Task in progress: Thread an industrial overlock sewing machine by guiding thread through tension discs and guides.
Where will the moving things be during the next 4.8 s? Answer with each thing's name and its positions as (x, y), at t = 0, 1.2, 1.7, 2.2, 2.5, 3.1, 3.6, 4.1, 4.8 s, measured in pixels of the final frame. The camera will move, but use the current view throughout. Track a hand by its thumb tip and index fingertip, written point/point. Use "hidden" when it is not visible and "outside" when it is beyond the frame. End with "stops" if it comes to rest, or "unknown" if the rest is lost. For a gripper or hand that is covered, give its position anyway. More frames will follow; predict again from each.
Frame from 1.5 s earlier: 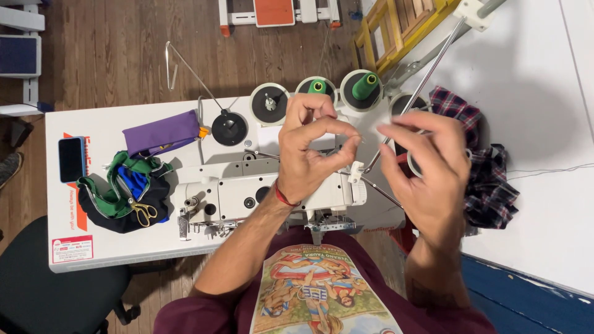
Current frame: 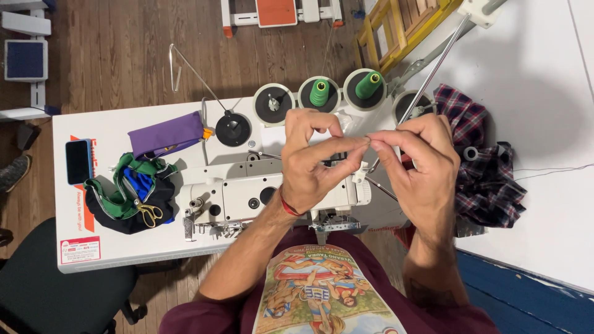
gold-handled scissors: (140, 205) (140, 205) (140, 205) (140, 205) (140, 205) (140, 205) (140, 205) (139, 209) (103, 224)
thin green thread strand: (368, 140) (368, 150) (366, 140) (375, 140) (400, 142) (387, 139) (386, 172) (378, 185) (359, 198)
left hand: (366, 146)/(364, 140) (359, 142)/(353, 141) (358, 141)/(356, 135) (349, 139)/(351, 135) (361, 152)/(364, 154) (363, 140)/(362, 141) (234, 167)/(226, 160) (145, 209)/(139, 212) (110, 222)/(120, 221)
right hand: (373, 137)/(373, 133) (379, 165)/(382, 168) (386, 169)/(407, 145) (414, 144)/(409, 144) (413, 138)/(408, 141) (409, 130)/(412, 134) (386, 168)/(393, 172) (381, 182)/(391, 181) (360, 196)/(365, 199)

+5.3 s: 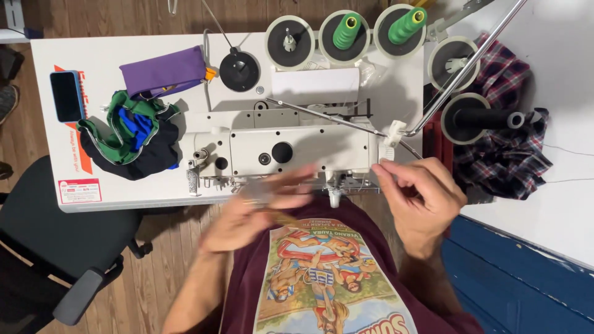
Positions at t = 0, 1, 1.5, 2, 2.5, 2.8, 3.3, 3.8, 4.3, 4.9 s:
gold-handled scissors: (260, 202) (340, 158) (364, 209) (345, 185) (341, 163) (338, 159) (426, 217) (445, 245) (440, 239) (381, 197)
thin green thread strand: (377, 162) (395, 146) (375, 137) (348, 125) (342, 125) (339, 125) (267, 85) (316, 101) (343, 110) (281, 72)
left hand: (260, 216)/(302, 199) (351, 174)/(387, 153) (350, 164)/(369, 143) (339, 129)/(330, 132) (333, 134)/(323, 150) (330, 134)/(320, 153) (257, 74)/(246, 89) (287, 83)/(297, 51) (339, 117)/(338, 115) (264, 64)/(264, 56)
right hand: (376, 159)/(383, 161) (365, 204)/(348, 189) (358, 258)/(342, 234) (372, 227)/(347, 223) (346, 220)/(348, 195) (340, 213)/(355, 197) (471, 278)/(408, 251) (482, 262)/(429, 271) (474, 255)/(427, 265) (444, 246)/(376, 247)

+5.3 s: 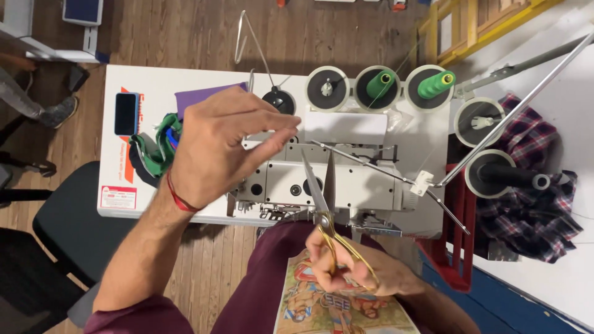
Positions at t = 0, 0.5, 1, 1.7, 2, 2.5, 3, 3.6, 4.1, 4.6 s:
gold-handled scissors: (326, 221) (336, 193) (350, 195) (359, 197) (362, 201) (349, 210) (340, 206) (325, 206) (315, 214) (312, 212)
thin green thread strand: (303, 132) (307, 135) (307, 147) (305, 167) (318, 174) (318, 178) (304, 176) (285, 169) (282, 181) (280, 184)
left hand: (297, 134)/(294, 128) (287, 148)/(295, 136) (294, 150)/(283, 144) (296, 176)/(278, 145) (299, 182)/(286, 162) (287, 176)/(289, 172) (274, 180)/(275, 176) (248, 169)/(253, 172) (247, 182)/(250, 182) (248, 186)/(252, 184)
right hand: (367, 272)/(328, 267) (369, 253)/(328, 243) (388, 255)/(337, 243) (412, 264)/(349, 244) (412, 270)/(351, 247) (396, 278)/(339, 255) (384, 270)/(338, 259) (360, 265)/(337, 259) (347, 273)/(332, 266) (327, 273)/(315, 250)

